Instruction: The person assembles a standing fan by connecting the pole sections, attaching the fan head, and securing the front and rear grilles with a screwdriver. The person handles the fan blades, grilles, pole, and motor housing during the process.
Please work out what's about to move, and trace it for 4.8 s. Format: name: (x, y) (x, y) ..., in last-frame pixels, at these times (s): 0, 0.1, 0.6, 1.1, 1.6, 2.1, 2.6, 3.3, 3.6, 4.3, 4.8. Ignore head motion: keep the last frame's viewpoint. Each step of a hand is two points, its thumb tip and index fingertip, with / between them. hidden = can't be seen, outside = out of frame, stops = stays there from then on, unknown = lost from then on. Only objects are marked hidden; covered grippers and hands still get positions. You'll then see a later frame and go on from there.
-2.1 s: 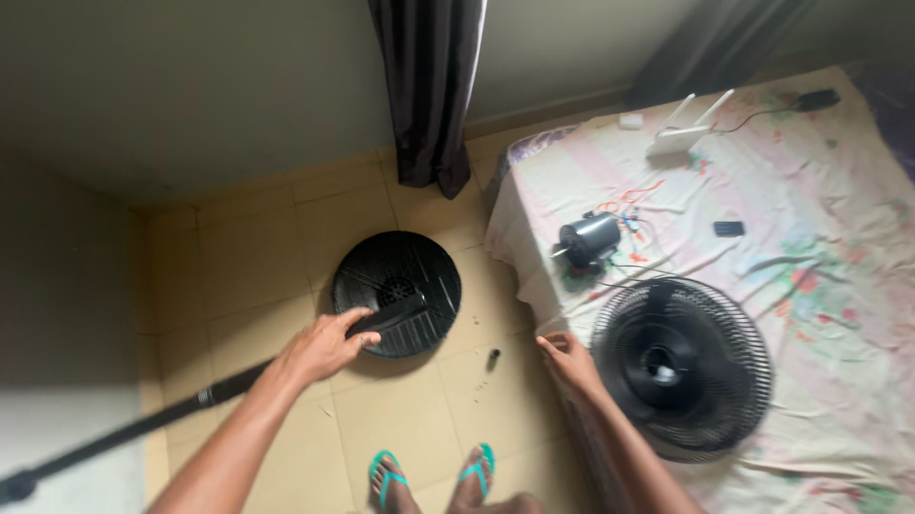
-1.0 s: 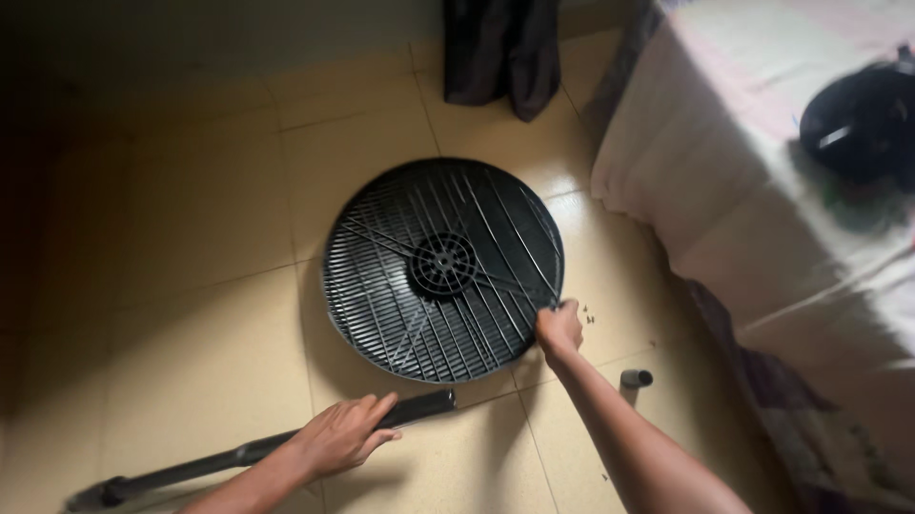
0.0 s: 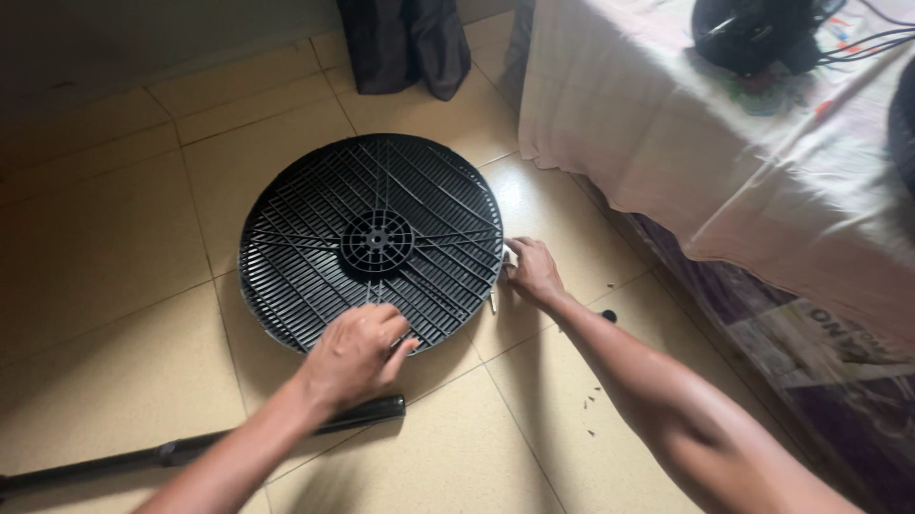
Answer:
round black ribbed fan base: (375, 243) (379, 237) (376, 233) (346, 198) (344, 199) (347, 190) (727, 53) stops
round silver metal washer: (510, 257) (512, 258) (519, 261) (527, 265) stops
left hand: (410, 344)/(396, 341) (408, 349)/(396, 344) (417, 365)/(418, 303) (324, 308)/(353, 274) (335, 324)/(339, 279) (344, 325)/(341, 277) (511, 225)/(500, 179) outside outside outside outside
right hand: (503, 265)/(502, 237) (507, 278)/(506, 252) (516, 279)/(512, 262) (513, 288)/(527, 271) (537, 271)/(546, 270) (598, 178)/(620, 156) outside outside outside outside outside

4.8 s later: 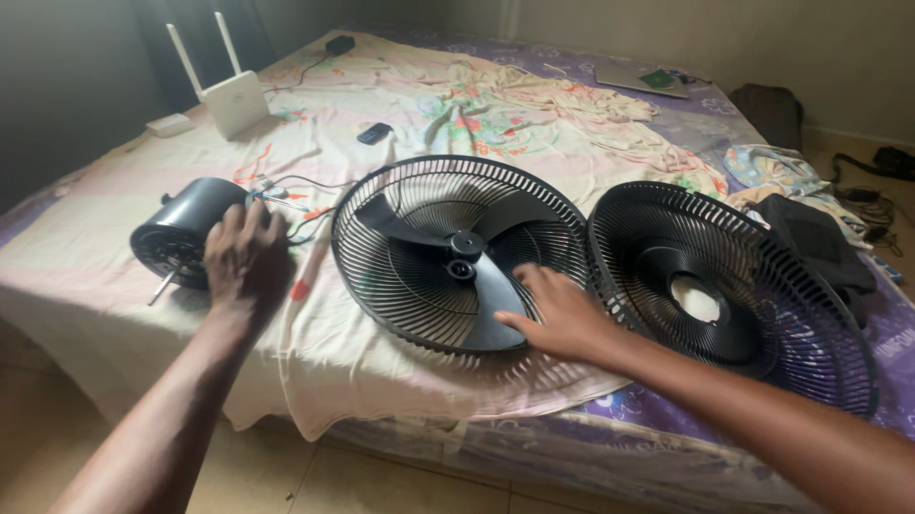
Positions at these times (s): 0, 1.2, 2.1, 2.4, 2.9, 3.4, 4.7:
black three-blade fan propeller: (466, 246) (216, 288) (188, 333) (179, 327) (101, 348) outside outside
round black plastic lock nut: (460, 268) (460, 268) (487, 248) (477, 236) (159, 352) outside outside
left hand: (280, 231)/(279, 230) (214, 320)/(212, 303) (188, 374)/(192, 346) (157, 350)/(146, 350) (86, 358)/(55, 349) outside outside
right hand: (504, 320)/(525, 275) (306, 328)/(309, 339) (488, 263)/(496, 240) (470, 239)/(487, 226) (209, 318)/(212, 284) (38, 416)/(10, 349) (5, 479)/outside

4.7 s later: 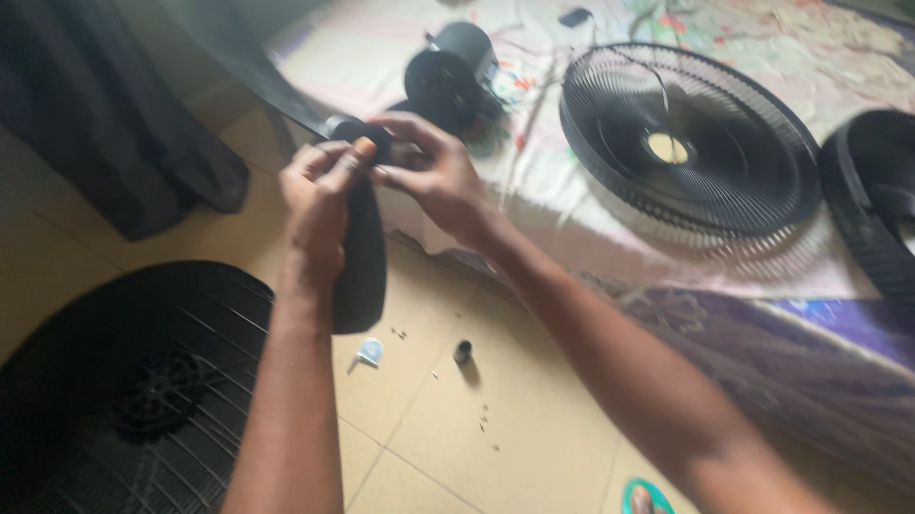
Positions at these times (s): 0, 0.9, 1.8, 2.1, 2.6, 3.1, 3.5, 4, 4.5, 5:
front fan grille with round badge: (672, 146) (672, 146) (668, 138) (647, 149) (651, 143) (786, 53) outside outside (395, 164) (341, 182)
black three-blade fan propeller: (350, 140) (351, 134) (409, 140) (422, 138) (422, 129) (486, 133) (623, 143) (643, 149) stops
round black plastic lock nut: (372, 143) (432, 157) hidden hidden hidden hidden hidden (884, 25) (557, 233) (505, 259)
left hand: (362, 147)/(361, 148) (337, 134)/(351, 138) (390, 166)/(377, 148) (399, 163)/(384, 144) (403, 154)/(385, 134) (472, 168)/(456, 149) (610, 158)/(606, 141) (456, 54)/(477, 78) (208, 181)/(205, 235) (155, 186)/(129, 233)
right hand: (377, 176)/(373, 123) (445, 162)/(436, 146) (598, 206)/(590, 196) (573, 241)/(560, 231) (581, 227)/(568, 218) outside outside outside (556, 201)/(559, 215) (512, 233)/(504, 235)

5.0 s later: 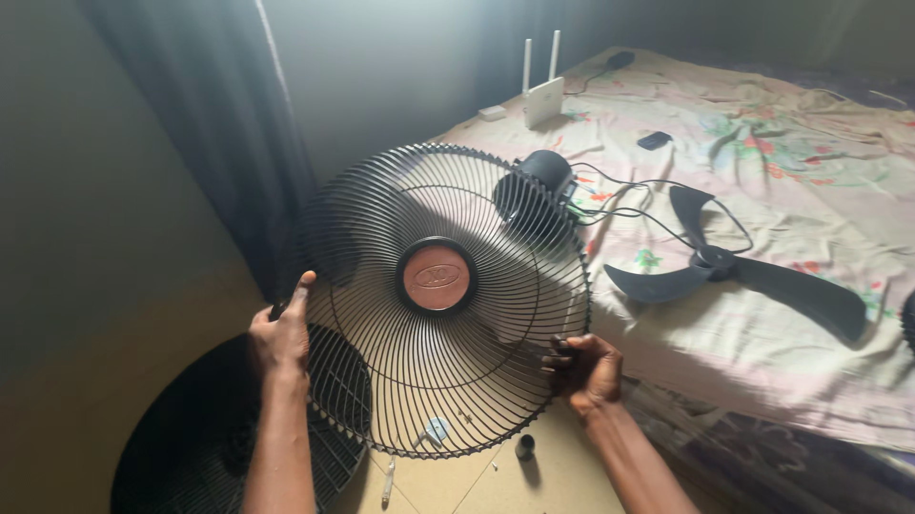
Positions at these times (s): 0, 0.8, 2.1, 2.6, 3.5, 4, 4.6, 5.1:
front fan grille with round badge: (436, 286) (400, 287) (310, 308) (286, 296) (240, 348) (229, 444) outside outside
round black plastic lock nut: (568, 364) hidden hidden (726, 331) (728, 313) hidden hidden hidden
small clear-handled screwdriver: (387, 483) (387, 483) (387, 483) (387, 483) (387, 483) (375, 466) (357, 443) (333, 511)
left hand: (310, 280)/(281, 311) (223, 297)/(289, 273) (233, 294)/(247, 304) (221, 297)/(234, 304) (74, 436)/(97, 432) outside outside outside
right hand: (576, 340)/(568, 341) (406, 409)/(403, 398) (446, 399)/(445, 362) (723, 328)/(735, 329) (476, 432)/(474, 427) outside/(389, 502) (408, 413)/(403, 409) (367, 489)/(360, 486)

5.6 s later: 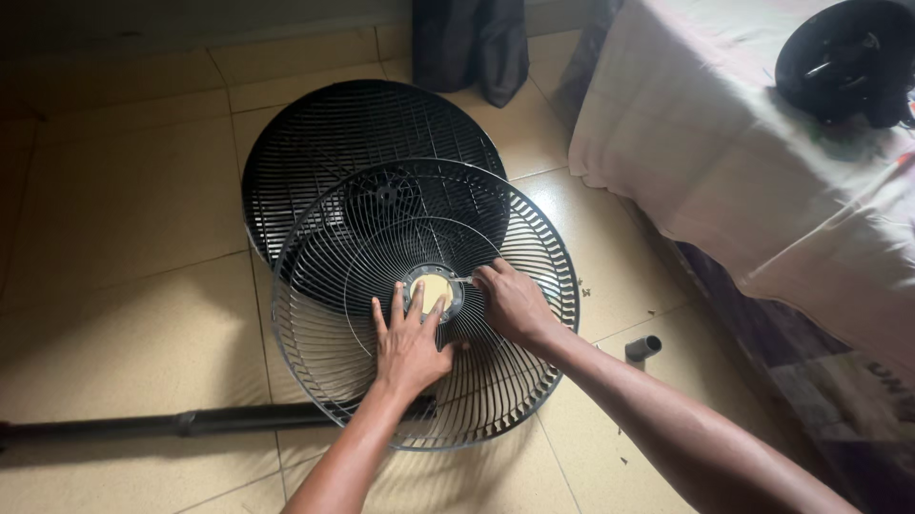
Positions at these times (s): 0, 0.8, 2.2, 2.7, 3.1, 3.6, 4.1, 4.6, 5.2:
small clear-handled screwdriver: (466, 280) (460, 261) hidden hidden hidden (455, 263) (472, 266) (484, 280) (501, 309)
left hand: (463, 345)/(440, 299) (469, 345)/(448, 300) (469, 353)/(434, 264) (459, 352)/(435, 265) (421, 343)/(430, 265) (430, 349)/(435, 254) (444, 283)/(443, 263) (445, 276)/(450, 276) (450, 273)/(440, 269)
right hand: (479, 286)/(477, 277) (493, 266)/(465, 256) (452, 249)/(455, 251) (451, 261)/(444, 250) (449, 268)/(440, 255) (459, 263)/(457, 252) (493, 268)/(484, 260) (502, 300)/(501, 277) (509, 317)/(511, 316)

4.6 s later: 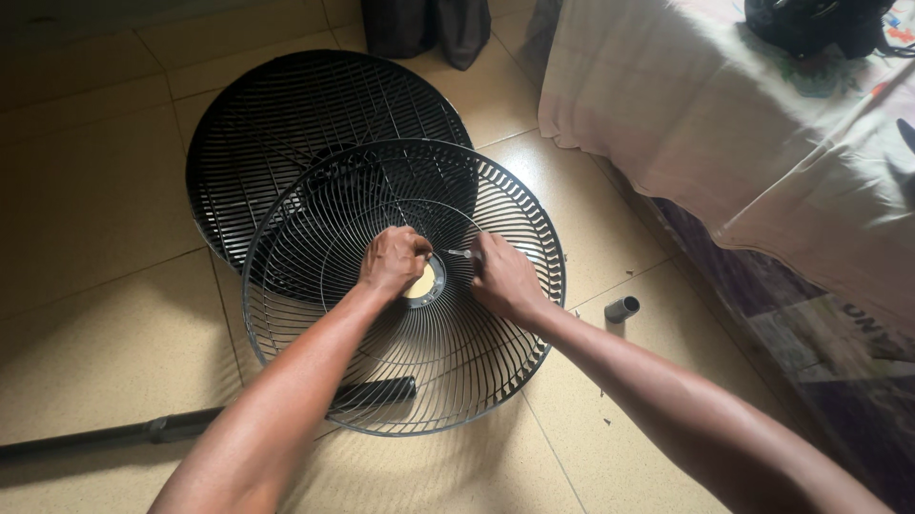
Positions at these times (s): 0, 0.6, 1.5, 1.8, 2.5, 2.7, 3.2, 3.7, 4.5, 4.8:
small clear-handled screwdriver: (460, 254) (479, 283) (439, 245) (439, 243) (433, 248) (433, 247) (435, 247) (437, 245) (430, 247) (430, 252)
right hand: (482, 273)/(480, 250) (490, 290)/(493, 289) (466, 240)/(455, 238) (461, 239)/(452, 236) (453, 240)/(445, 237) (454, 241)/(444, 236) (456, 242)/(445, 237) (456, 243)/(447, 239) (445, 241)/(425, 234) (437, 245)/(428, 237)

